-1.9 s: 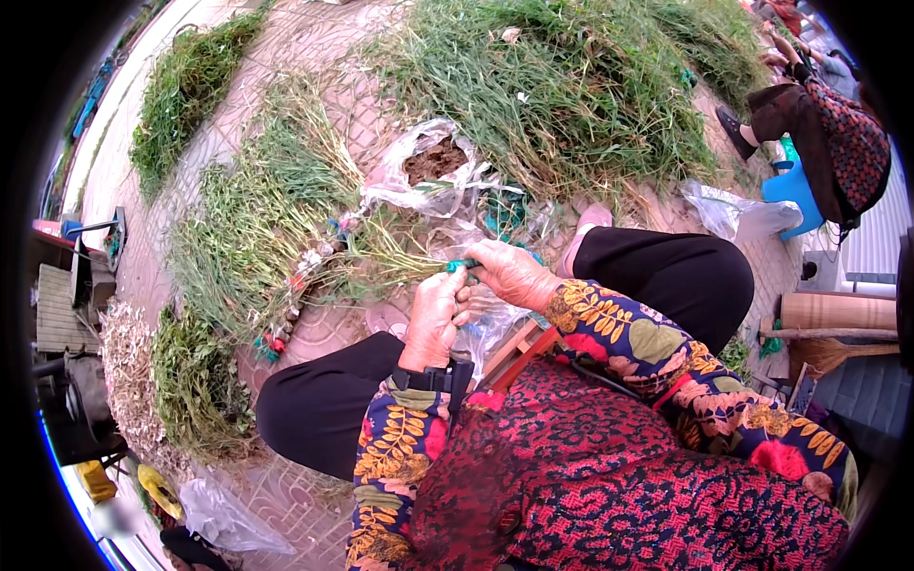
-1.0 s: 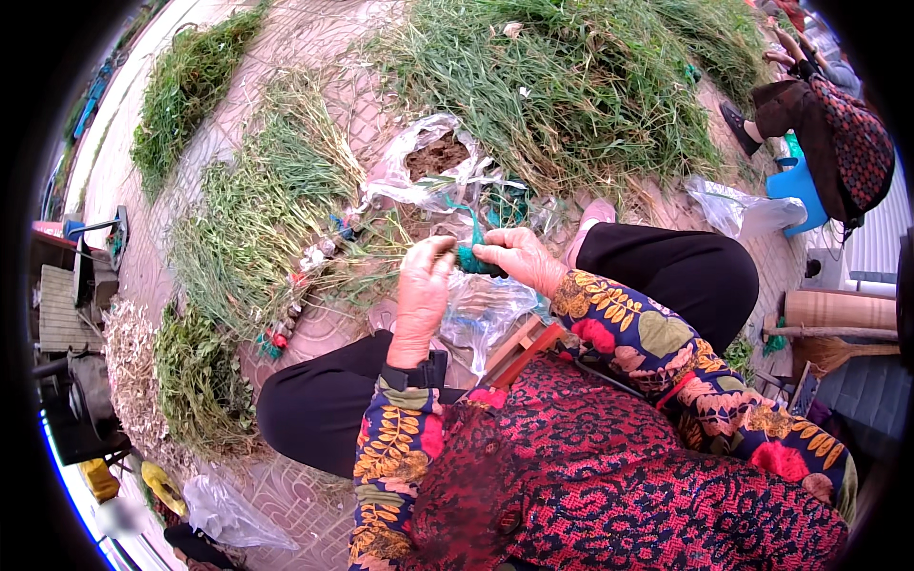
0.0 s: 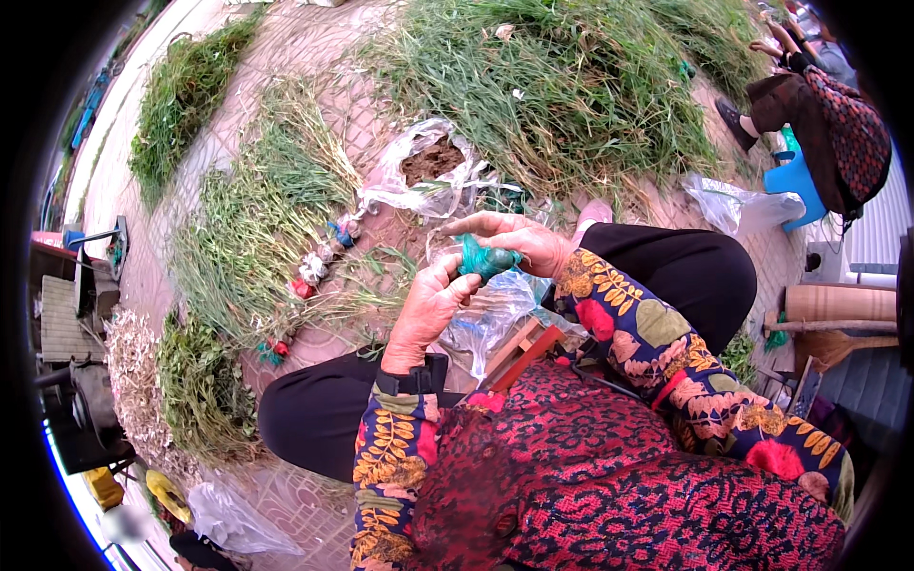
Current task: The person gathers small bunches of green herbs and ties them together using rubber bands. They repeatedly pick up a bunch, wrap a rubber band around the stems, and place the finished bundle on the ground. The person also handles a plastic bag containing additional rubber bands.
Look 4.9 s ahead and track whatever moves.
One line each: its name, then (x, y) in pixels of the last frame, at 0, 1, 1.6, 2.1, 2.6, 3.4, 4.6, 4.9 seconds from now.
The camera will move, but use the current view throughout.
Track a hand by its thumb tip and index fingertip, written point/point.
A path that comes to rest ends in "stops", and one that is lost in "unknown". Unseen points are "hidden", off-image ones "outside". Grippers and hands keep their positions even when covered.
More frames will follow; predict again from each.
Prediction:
herb bundle with teal-wrapped roots: (474, 258) (463, 265) (454, 242) (450, 234) (454, 236) (458, 259) (470, 273) (470, 269)
left hand: (477, 277)/(479, 269) (460, 268)/(461, 258) (452, 258)/(447, 243) (449, 253)/(438, 236) (447, 251)/(442, 239) (440, 252)/(444, 246) (463, 255)/(455, 251) (460, 256)/(461, 254)
right hand: (482, 243)/(452, 229) (474, 261)/(476, 256) (471, 250)/(473, 256) (473, 248)/(475, 248) (478, 235)/(479, 240) (471, 256)/(471, 260) (477, 287)/(458, 254) (478, 280)/(460, 256)

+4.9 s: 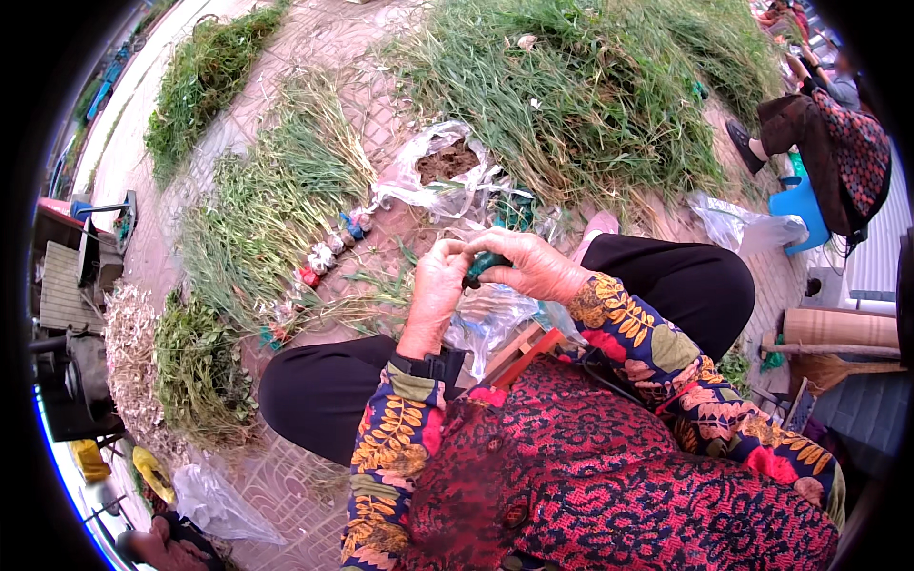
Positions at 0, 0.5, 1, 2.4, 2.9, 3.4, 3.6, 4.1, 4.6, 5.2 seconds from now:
herb bundle with teal-wrapped roots: (478, 266) (481, 268) (446, 114) (429, 232) (419, 232) (421, 227) (419, 229) (418, 233) (413, 228) (453, 176)
left hand: (470, 253)/(471, 251) (473, 280)/(476, 269) (391, 110)/(411, 76) (443, 229)/(465, 219) (438, 224)/(464, 217) (435, 221)/(459, 217) (430, 224)/(455, 212) (422, 225)/(451, 216) (418, 226)/(457, 210) (460, 202)/(450, 168)
right hand: (486, 277)/(470, 251) (489, 293)/(470, 250) (490, 163)/(487, 189) (472, 194)/(466, 194) (460, 201)/(455, 195) (463, 221)/(465, 189) (463, 212)/(457, 193) (480, 250)/(475, 247) (470, 273)/(459, 243) (483, 172)/(462, 151)

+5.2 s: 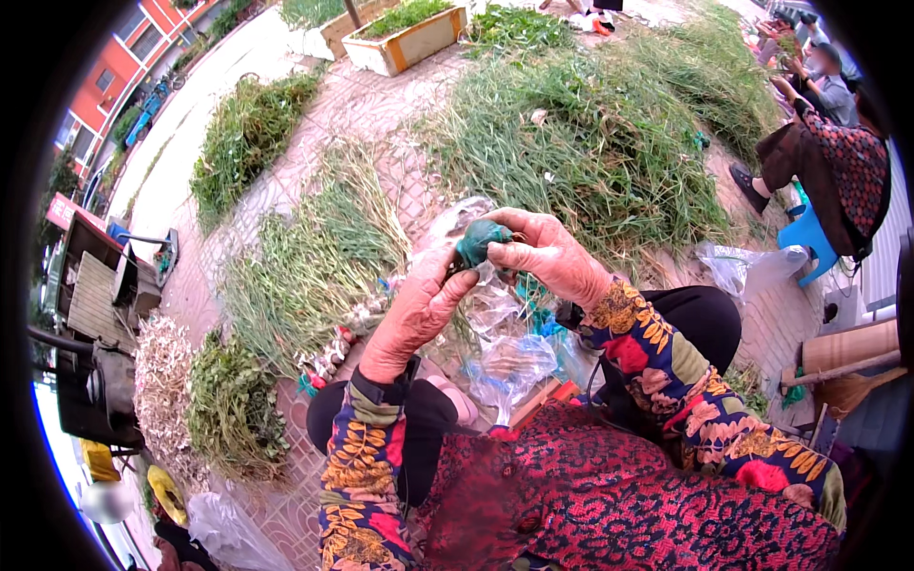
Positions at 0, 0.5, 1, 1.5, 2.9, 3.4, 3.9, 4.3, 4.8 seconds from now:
herb bundle with teal-wrapped roots: (470, 251) (453, 226) (454, 197) (453, 174) (506, 243) (499, 244) (494, 242) (497, 250) (481, 237)
left hand: (475, 271)/(469, 245) (454, 210)/(470, 221) (454, 192)/(459, 188) (463, 188)/(439, 174) (494, 257)/(492, 245) (489, 259)/(486, 248) (485, 259)/(485, 247) (485, 265)/(485, 252) (470, 241)/(464, 232)
right hand: (491, 248)/(476, 232) (500, 222)/(501, 215) (499, 180)/(504, 176) (476, 186)/(481, 177) (515, 222)/(505, 224) (497, 209)/(500, 221) (500, 200)/(497, 213) (498, 216)/(498, 227) (486, 216)/(486, 219)

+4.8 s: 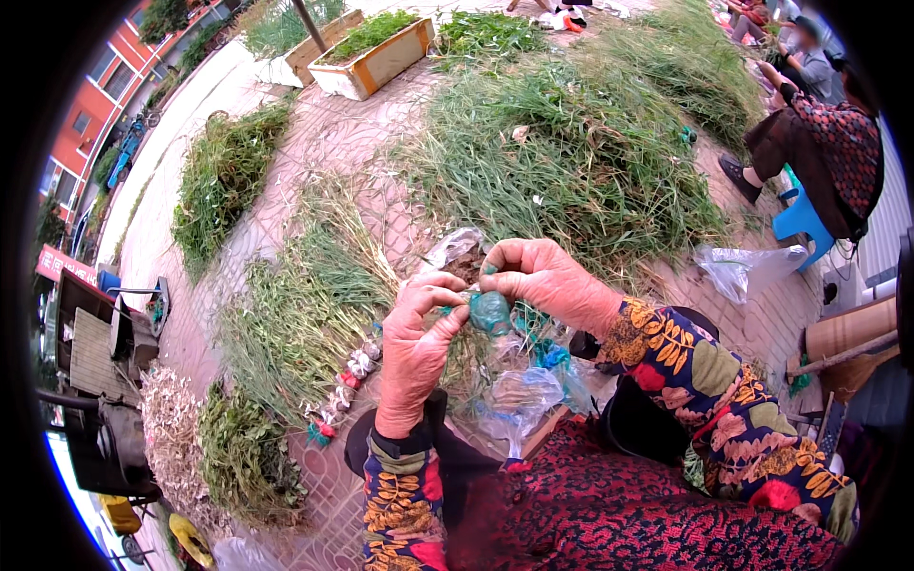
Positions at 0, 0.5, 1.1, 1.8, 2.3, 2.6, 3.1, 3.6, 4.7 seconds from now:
herb bundle with teal-wrapped roots: (481, 307) (468, 361) (487, 378) (486, 374) (484, 376) (485, 381) (481, 374) (482, 376) (470, 387)
left hand: (470, 313)/(462, 303) (444, 344)/(431, 335) (468, 364)/(464, 349) (467, 360)/(461, 355) (466, 360)/(458, 357) (465, 361)/(457, 358) (465, 367)/(451, 358) (472, 367)/(465, 362) (455, 384)/(450, 373)
right hand: (484, 285)/(485, 285) (463, 343)/(467, 336) (468, 355)/(467, 349) (483, 360)/(472, 345) (482, 358)/(482, 351) (483, 370)/(485, 364) (481, 362)/(485, 355) (491, 361)/(495, 356) (470, 374)/(470, 372)

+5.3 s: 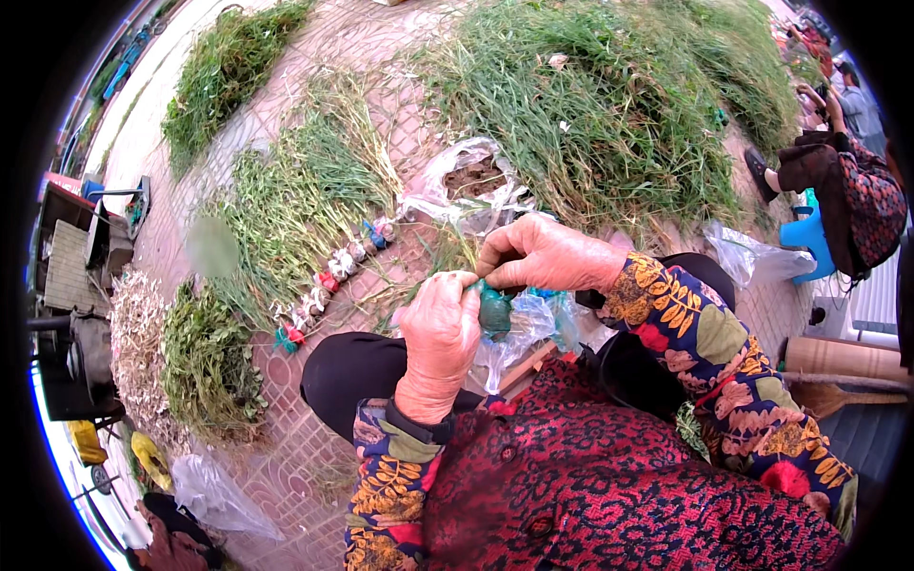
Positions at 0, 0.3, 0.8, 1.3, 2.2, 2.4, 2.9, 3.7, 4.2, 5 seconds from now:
herb bundle with teal-wrapped roots: (487, 297) (483, 281) (494, 275) (478, 268) (444, 237) (480, 240) (525, 252) outside (252, 252) (276, 282)
left hand: (475, 291)/(474, 279) (475, 285)/(475, 281) (482, 289)/(481, 278) (453, 247)/(488, 248) (460, 247)/(482, 256) (506, 264)/(512, 279) (410, 346)/(403, 324) outside/(240, 7) (283, 288)/(290, 294) (319, 309)/(313, 320)
right hand: (493, 282)/(489, 281) (502, 275)/(498, 274) (517, 269)/(511, 265) (496, 268)/(490, 254) (497, 265)/(485, 254) (511, 251)/(481, 288) (671, 92)/(669, 103) (567, 187)/(541, 197) (549, 204)/(538, 217) (542, 206)/(535, 219)

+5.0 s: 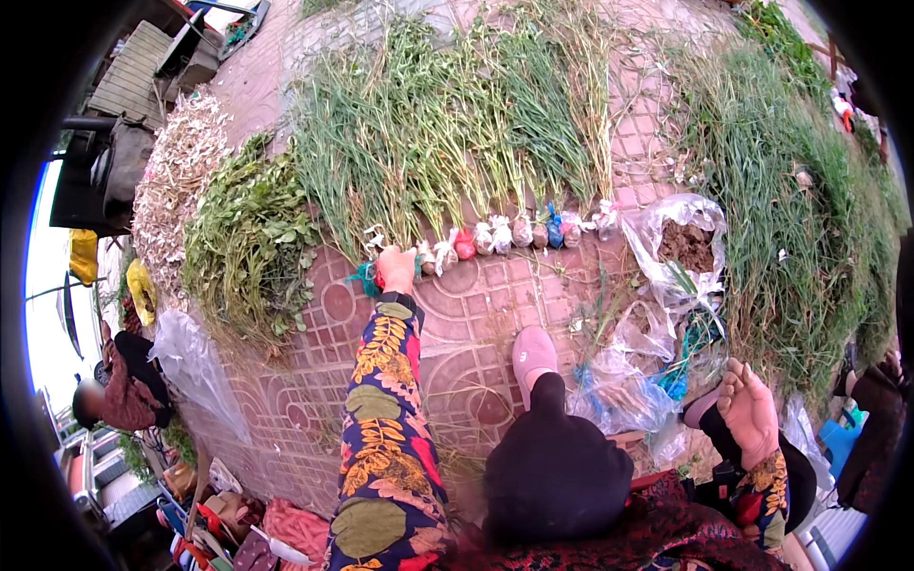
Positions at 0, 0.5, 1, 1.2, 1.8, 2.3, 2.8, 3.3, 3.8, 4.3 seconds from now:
herb bundle with teal-wrapped roots: (383, 200) (389, 208) (391, 181) stops
bunch of long green stalks: hidden hidden hidden (693, 233) (693, 233) (681, 247) (702, 226) (656, 211) (661, 209) hidden
small tuft of green stalks: hidden hidden hidden hidden hidden hidden hidden (774, 287) (752, 266) (758, 269)
left hand: (416, 250)/(402, 258) (416, 261)/(404, 258) (397, 274)/(398, 278) (378, 289)/(386, 293) (822, 388)/(819, 387) (764, 382)/(763, 384) (731, 335)/(728, 338) (727, 286)/(723, 294) (744, 280)/(740, 287) unknown
right hand: (751, 365)/(732, 361) (750, 366)/(732, 361) (727, 384)/(715, 379) (725, 397)/(710, 389) (754, 344)/(750, 341) (707, 321)/(721, 318) (766, 306)/(758, 312) (754, 330)/(745, 328) (724, 299)/(737, 297) (739, 299)/(740, 304)

